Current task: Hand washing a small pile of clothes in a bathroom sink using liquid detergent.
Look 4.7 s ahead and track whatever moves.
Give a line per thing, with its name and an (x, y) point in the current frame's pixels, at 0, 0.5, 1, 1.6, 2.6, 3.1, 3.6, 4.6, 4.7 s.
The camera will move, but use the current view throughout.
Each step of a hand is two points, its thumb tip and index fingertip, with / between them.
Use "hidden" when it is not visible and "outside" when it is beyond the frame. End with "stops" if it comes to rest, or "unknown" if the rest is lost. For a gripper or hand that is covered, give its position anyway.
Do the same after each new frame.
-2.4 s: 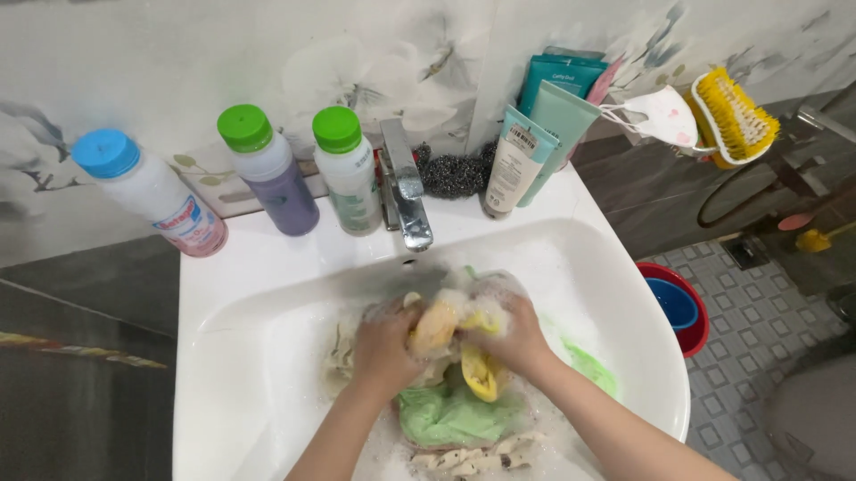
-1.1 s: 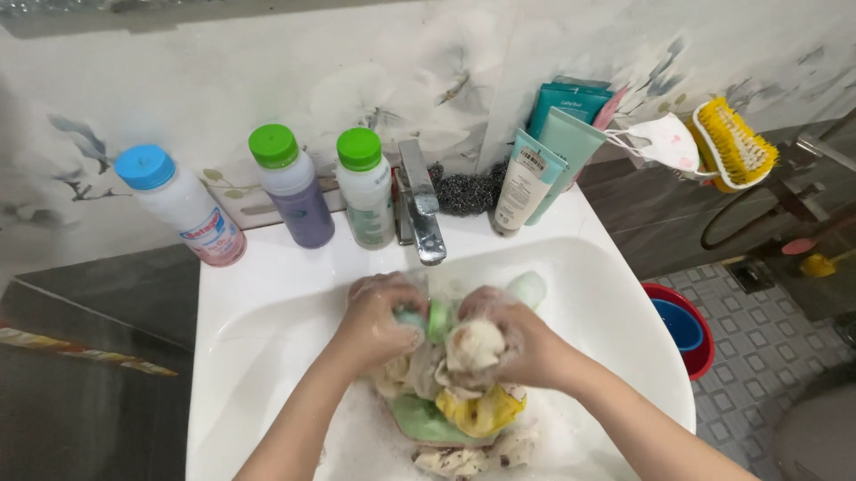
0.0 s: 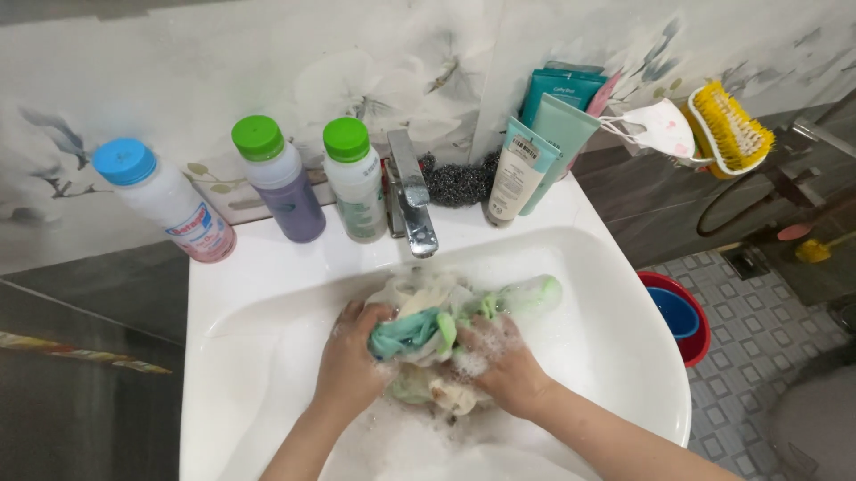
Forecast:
pile of wet clothes: (431, 345) (434, 362) (433, 370) (433, 378) (440, 376) (443, 352) (458, 372) (426, 363) (401, 380)
left hand: (402, 355)/(387, 315) (452, 350)/(395, 291) (409, 317)/(417, 303) (420, 397)/(408, 349) (397, 323)/(412, 290) (437, 375)/(419, 328) (462, 381)/(431, 299) (417, 382)/(414, 317) (376, 400)/(381, 333)
right hand: (465, 373)/(442, 356) (439, 340)/(444, 293) (457, 319)/(464, 303) (451, 387)/(466, 352) (456, 349)/(474, 298) (474, 364)/(474, 347) (496, 366)/(474, 297) (443, 397)/(440, 334) (430, 425)/(414, 362)

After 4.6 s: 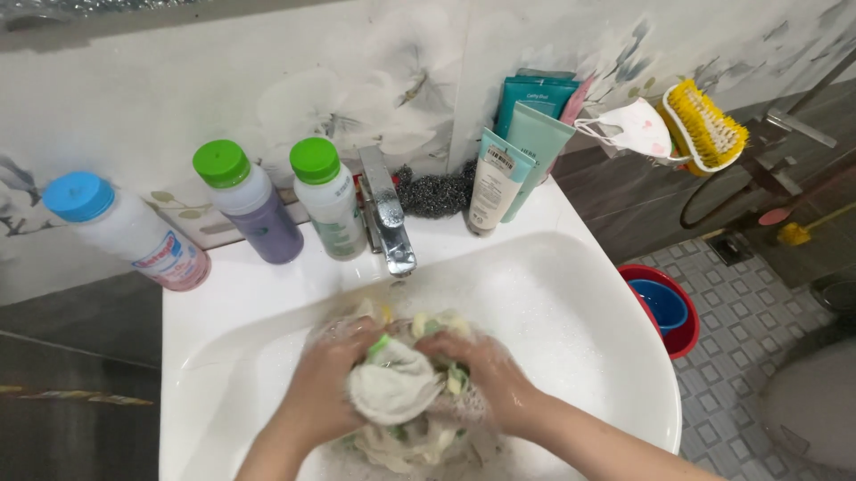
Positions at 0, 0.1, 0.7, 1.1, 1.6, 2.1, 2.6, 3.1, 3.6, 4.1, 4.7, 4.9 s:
pile of wet clothes: (404, 385) (379, 405) (382, 417) (397, 416) (390, 408) (391, 397) (404, 377) (416, 370) (440, 370) (448, 359) (466, 351) (465, 350)
left hand: (396, 404)/(391, 337) (355, 426)/(358, 356) (418, 377)/(365, 324) (400, 337)/(395, 325) (375, 401)/(360, 376) (379, 477)/(348, 349) (368, 386)/(342, 326) (397, 415)/(422, 340) (419, 353)/(414, 331) (503, 330)/(475, 319) (504, 252)/(511, 277) (504, 265)/(494, 278)
right hand: (422, 420)/(417, 354) (409, 451)/(391, 385) (418, 434)/(438, 357) (428, 391)/(423, 350) (432, 411)/(423, 356) (488, 442)/(449, 423) (456, 397)/(439, 353) (553, 434)/(477, 366) (501, 383)/(500, 359) (531, 303)/(521, 290) (545, 300)/(536, 284) (560, 280)/(566, 284)

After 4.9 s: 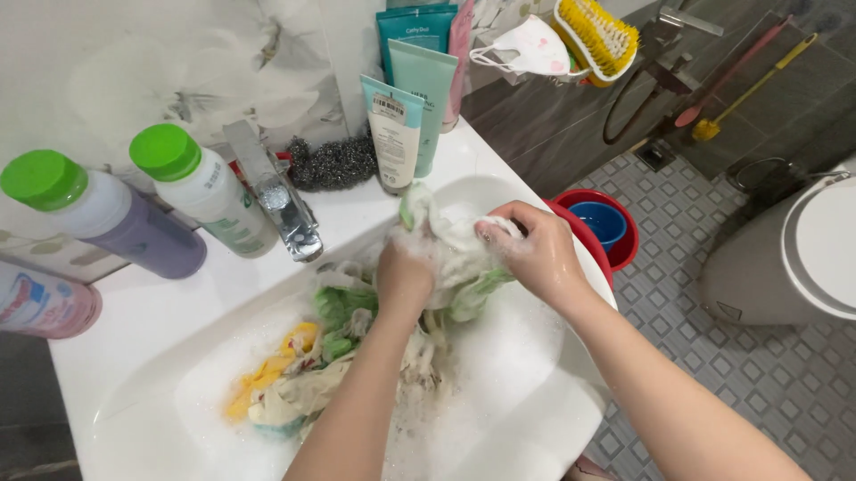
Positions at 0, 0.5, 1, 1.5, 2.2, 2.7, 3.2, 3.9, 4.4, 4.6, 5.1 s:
pile of wet clothes: (401, 321) (362, 351) (326, 377) (342, 368) (352, 363) (381, 366) (381, 344) (361, 358) (361, 334) (350, 348) (350, 363)
left hand: (426, 223)/(422, 239) (455, 270)/(439, 277) (392, 301)/(389, 286) (381, 348)/(318, 293) (357, 326)/(339, 314) (342, 374)/(364, 303) (397, 297)/(381, 262) (403, 387)/(390, 290) (417, 342)/(369, 283) (420, 348)/(374, 280) (387, 341)/(382, 333)
right hand: (480, 228)/(488, 230) (456, 253)/(446, 261) (469, 373)/(460, 333) (485, 318)/(456, 267) (458, 338)/(441, 263) (488, 387)/(512, 366) (467, 319)/(480, 313) (448, 340)/(459, 328) (507, 179)/(498, 190) (424, 268)/(440, 228) (429, 253)/(423, 264)

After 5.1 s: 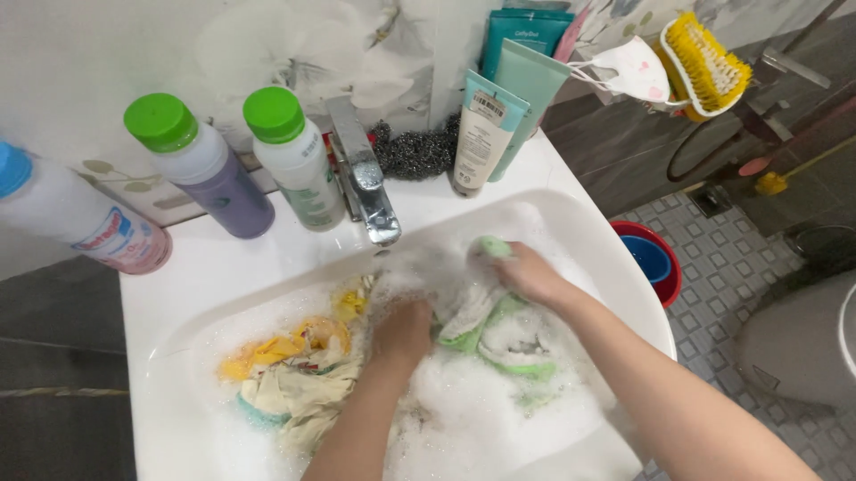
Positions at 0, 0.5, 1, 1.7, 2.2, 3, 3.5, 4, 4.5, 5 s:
pile of wet clothes: (388, 345) (394, 357) (402, 347) (419, 350) (403, 352) (406, 348) (418, 341) (387, 350) (397, 368) (400, 366)
left hand: (427, 330)/(422, 321) (435, 315)/(422, 267) (434, 275)/(424, 279) (453, 324)/(427, 266) (393, 342)/(392, 326) (390, 339)/(388, 320) (387, 370)/(358, 305) (369, 284)/(378, 305) (349, 419)/(291, 318) (422, 312)/(395, 301)
right hand: (487, 251)/(476, 261) (487, 446)/(441, 416) (456, 336)/(445, 319) (506, 286)/(488, 279) (463, 413)/(452, 404) (449, 311)/(438, 300) (521, 250)/(534, 237) (432, 276)/(452, 277) (456, 378)/(475, 343) (454, 350)/(444, 309)

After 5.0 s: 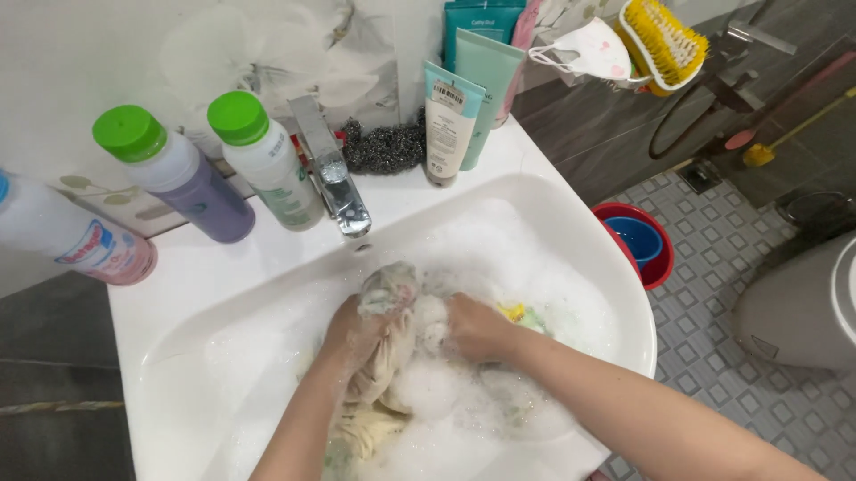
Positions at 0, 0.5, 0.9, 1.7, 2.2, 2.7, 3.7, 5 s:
pile of wet clothes: (395, 354) (397, 346) (414, 331) (435, 329) (365, 371) (399, 376) (396, 399) (402, 408)
left hand: (412, 300)/(388, 292) (397, 342)/(376, 294) (403, 411)/(357, 304) (436, 360)/(397, 286) (348, 390)/(349, 338) (423, 366)/(389, 336) (418, 400)/(397, 346) (373, 255)/(357, 258)
right hand: (447, 338)/(437, 299) (403, 320)/(405, 295) (526, 264)/(539, 245) (442, 272)/(463, 260) (396, 410)/(368, 379) (429, 295)/(424, 292) (426, 317)/(419, 294) (391, 217)/(393, 216)

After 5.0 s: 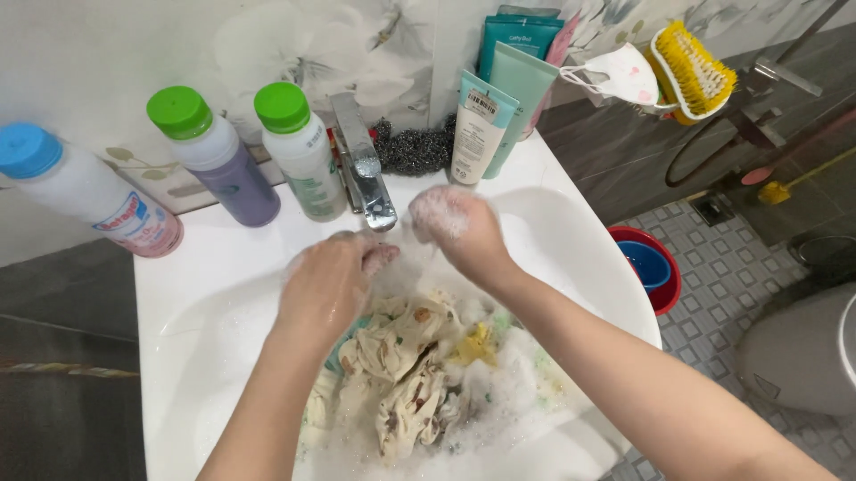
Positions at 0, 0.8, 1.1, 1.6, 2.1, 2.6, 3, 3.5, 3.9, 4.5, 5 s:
pile of wet clothes: (408, 371) (408, 371) (408, 371) (408, 371) (408, 371) (408, 371) (408, 371) (427, 378) (436, 369) (419, 370) (416, 363)
chrome faucet lever: (356, 134) (358, 118) (358, 116) (380, 113) stops
left hand: (389, 251)/(372, 253) (428, 232)/(431, 250) (424, 204)/(432, 234) (358, 241)/(410, 227) (351, 210)/(386, 208) (362, 232)/(399, 213) (394, 261)/(404, 255) (408, 239)/(396, 233) (422, 244)/(422, 263) (355, 215)/(374, 209) (343, 288)/(351, 267)
right hand: (409, 216)/(409, 216) (384, 145)/(398, 136) (411, 142)/(399, 128) (357, 217)/(346, 215) (364, 324)/(343, 276) (355, 294)/(337, 281) (409, 292)/(392, 258) (404, 234)/(396, 234) (453, 296)/(488, 291) (413, 272)/(413, 254) (419, 226)/(395, 211)

